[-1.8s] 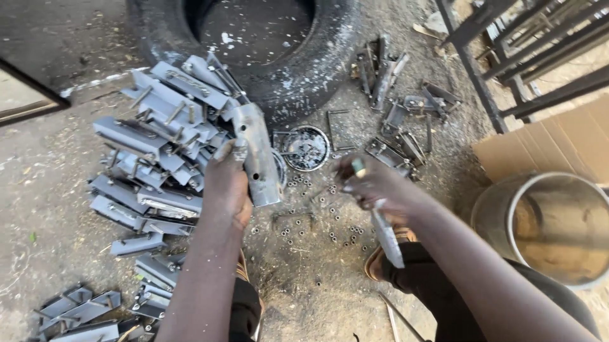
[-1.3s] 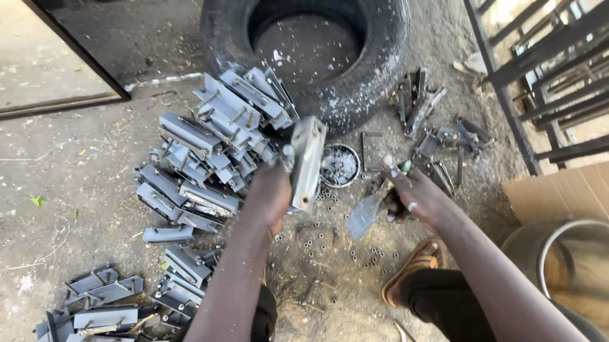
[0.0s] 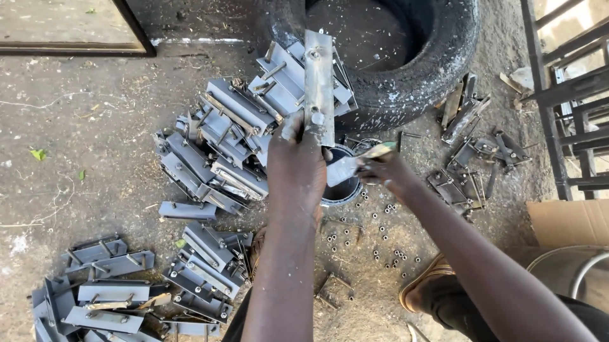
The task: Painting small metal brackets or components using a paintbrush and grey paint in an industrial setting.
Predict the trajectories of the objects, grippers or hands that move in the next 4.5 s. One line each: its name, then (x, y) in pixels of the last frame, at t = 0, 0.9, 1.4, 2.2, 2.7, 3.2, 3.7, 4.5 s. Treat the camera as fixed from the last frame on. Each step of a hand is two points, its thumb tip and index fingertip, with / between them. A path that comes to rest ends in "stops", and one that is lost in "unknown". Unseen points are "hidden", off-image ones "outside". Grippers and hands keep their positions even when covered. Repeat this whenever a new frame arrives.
metal angle bracket with holes: (319, 87) (332, 85) (338, 87) (418, 132) (455, 131) (458, 147) (462, 151) (423, 115)
paintbrush with green-tipped handle: (358, 162) (339, 165) (349, 179) (512, 158) (570, 152) (587, 138) outside (543, 190)
left hand: (315, 128)/(317, 111) (324, 137)/(316, 109) (327, 140)/(321, 120) (393, 154)/(394, 154) (432, 160)/(414, 146) (434, 172)/(423, 160) (437, 172)/(429, 162) (397, 152)/(397, 138)
right hand: (360, 159)/(364, 159) (335, 176)/(337, 170) (345, 177)/(350, 190) (528, 159)/(520, 137) (559, 163)/(551, 144) (570, 153)/(585, 123) outside (533, 199)/(528, 179)

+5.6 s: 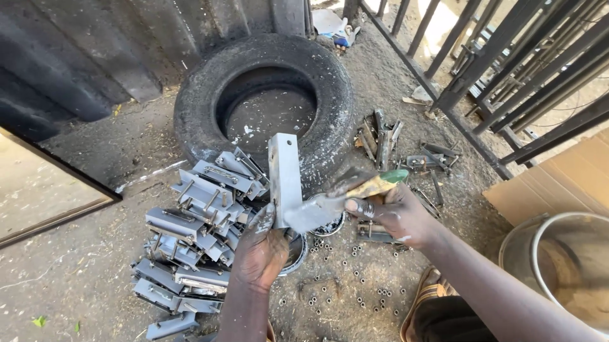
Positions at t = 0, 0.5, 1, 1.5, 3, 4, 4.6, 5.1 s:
metal angle bracket with holes: (285, 181) (296, 192) (309, 188) (313, 189) (308, 189) (301, 184) (308, 189) (312, 190)
paintbrush with green-tipped handle: (344, 199) (383, 147) (364, 167) (379, 143) (341, 186) (344, 182) (370, 146) (381, 137)
left hand: (275, 219)/(280, 201) (293, 229)/(275, 210) (286, 224)/(267, 213) (289, 227)/(272, 210) (287, 219)/(298, 218) (279, 217)/(294, 215) (282, 221)/(291, 217) (287, 230)/(290, 221)
right hand: (354, 208)/(344, 193) (380, 154)/(373, 144) (374, 178)/(352, 154) (380, 147)/(372, 138) (342, 186)/(337, 183) (344, 179)/(340, 175) (367, 149)/(367, 138) (380, 144)/(380, 135)

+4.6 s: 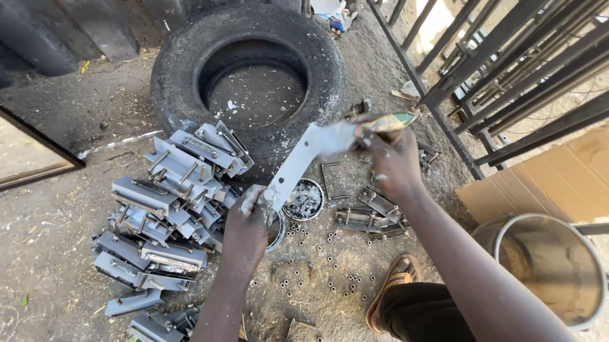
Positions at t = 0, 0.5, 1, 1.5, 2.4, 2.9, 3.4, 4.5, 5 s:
metal angle bracket with holes: (291, 171) (294, 173) (295, 174) (298, 169) (282, 160) (287, 171) (242, 146) (234, 151) (249, 147)
paintbrush with green-tipped handle: (360, 131) (372, 123) (366, 138) (371, 133) (338, 150) (354, 142) (364, 150) (311, 267) (341, 259)
left hand: (261, 202)/(271, 199) (265, 212)/(269, 203) (265, 207)/(269, 199) (271, 203)/(280, 199) (259, 202)/(262, 188) (250, 209)/(259, 196) (248, 190)/(252, 185) (246, 203)/(247, 183) (269, 198)/(269, 195)
right hand: (357, 134)/(357, 123) (370, 130)/(371, 121) (364, 141)/(361, 128) (366, 142)/(365, 128) (342, 172)/(330, 146) (348, 150)/(344, 141) (361, 154)/(359, 154) (302, 269)/(296, 259) (327, 248)/(322, 251)

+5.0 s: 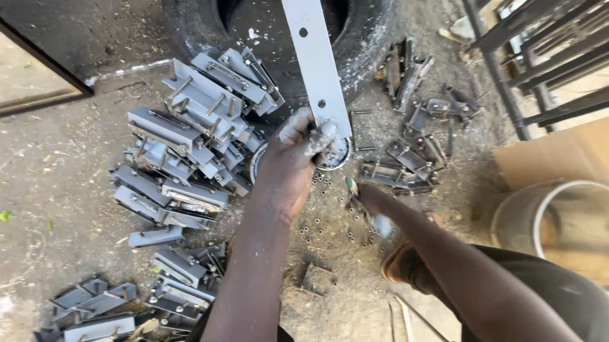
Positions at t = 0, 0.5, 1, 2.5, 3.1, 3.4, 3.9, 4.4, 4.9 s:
metal angle bracket with holes: (315, 62) (333, 60) (369, 85) (324, 113) (348, 144) (356, 136) (348, 134) (322, 60) (318, 63)
paintbrush with green-tipped handle: (367, 208) (424, 173) (492, 122) (429, 156) (369, 156) (372, 152) (354, 168) (418, 111) (382, 143)
square metal U-bolt: hidden (392, 188) (411, 130) (380, 152) (332, 234) stops
left hand: (333, 129)/(330, 126) (342, 117)/(343, 107) (344, 128)/(349, 124) (308, 159)/(303, 141) (336, 166)/(337, 168) (342, 155)/(338, 153) (335, 154)/(341, 164) (312, 109)/(323, 116) (311, 108)/(308, 103)
right hand: (354, 196)/(349, 199) (400, 162)/(395, 163) (469, 90)/(459, 89) (404, 146)/(399, 137) (364, 161)/(356, 153) (369, 152)/(365, 149) (353, 166)/(352, 160) (409, 97)/(411, 105) (381, 142)/(374, 133)

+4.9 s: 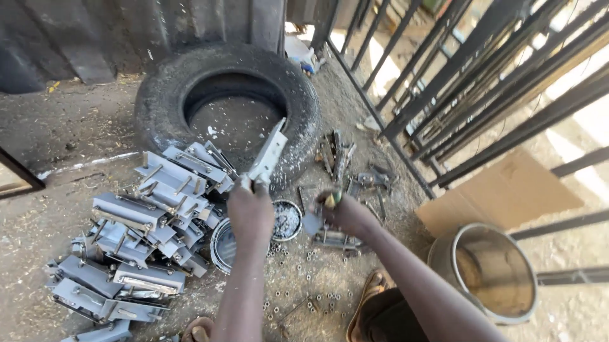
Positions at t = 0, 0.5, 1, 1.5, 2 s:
metal angle bracket with holes: (266, 157) (218, 157) (166, 164) (180, 166) (186, 167)
paintbrush with green-tipped handle: (322, 211) (295, 279) (249, 233) stops
left hand: (264, 186)/(261, 184) (207, 192)/(218, 182) (165, 197)/(167, 187) (166, 193)/(160, 188) (176, 187)/(159, 185)
right hand: (321, 210)/(315, 204) (284, 281)/(289, 275) (250, 236)/(252, 227) (234, 240)/(237, 233) (251, 227)/(254, 237)

